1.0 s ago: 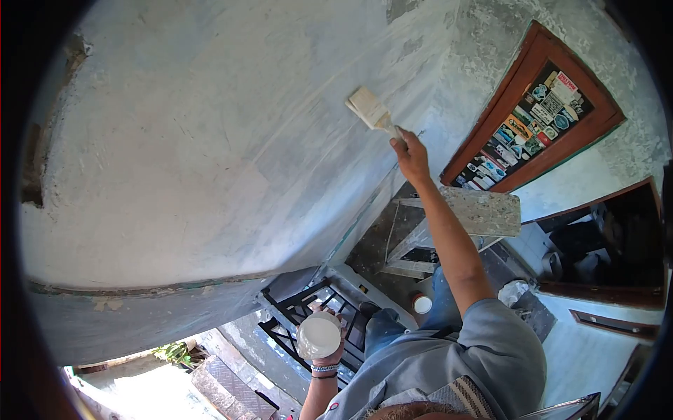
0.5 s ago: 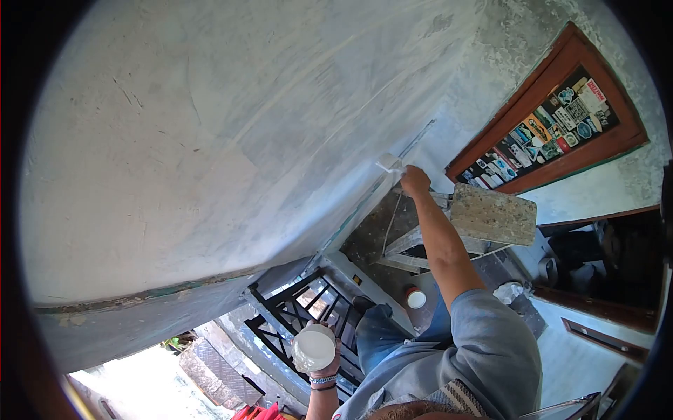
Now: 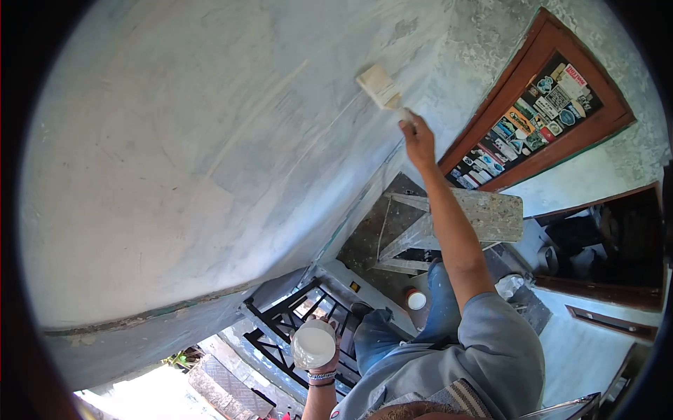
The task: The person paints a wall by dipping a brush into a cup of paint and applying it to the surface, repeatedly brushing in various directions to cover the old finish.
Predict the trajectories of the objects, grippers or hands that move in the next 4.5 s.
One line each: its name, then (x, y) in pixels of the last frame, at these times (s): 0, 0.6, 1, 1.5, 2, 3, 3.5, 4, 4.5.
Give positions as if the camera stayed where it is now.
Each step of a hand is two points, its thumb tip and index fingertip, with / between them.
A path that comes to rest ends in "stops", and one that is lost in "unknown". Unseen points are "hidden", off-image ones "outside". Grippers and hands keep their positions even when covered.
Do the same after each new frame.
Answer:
wide paintbrush with pale bristles: (386, 92) (399, 100) (384, 156) (370, 111) (388, 110) (404, 89) (393, 145) (341, 138) (368, 140)
right hand: (400, 123)/(405, 110) (398, 130)/(404, 119) (394, 165)/(397, 157) (387, 140)/(387, 127) (402, 123)/(404, 115) (419, 101)/(420, 95) (399, 154)/(404, 150) (364, 169)/(365, 154) (380, 165)/(385, 158)

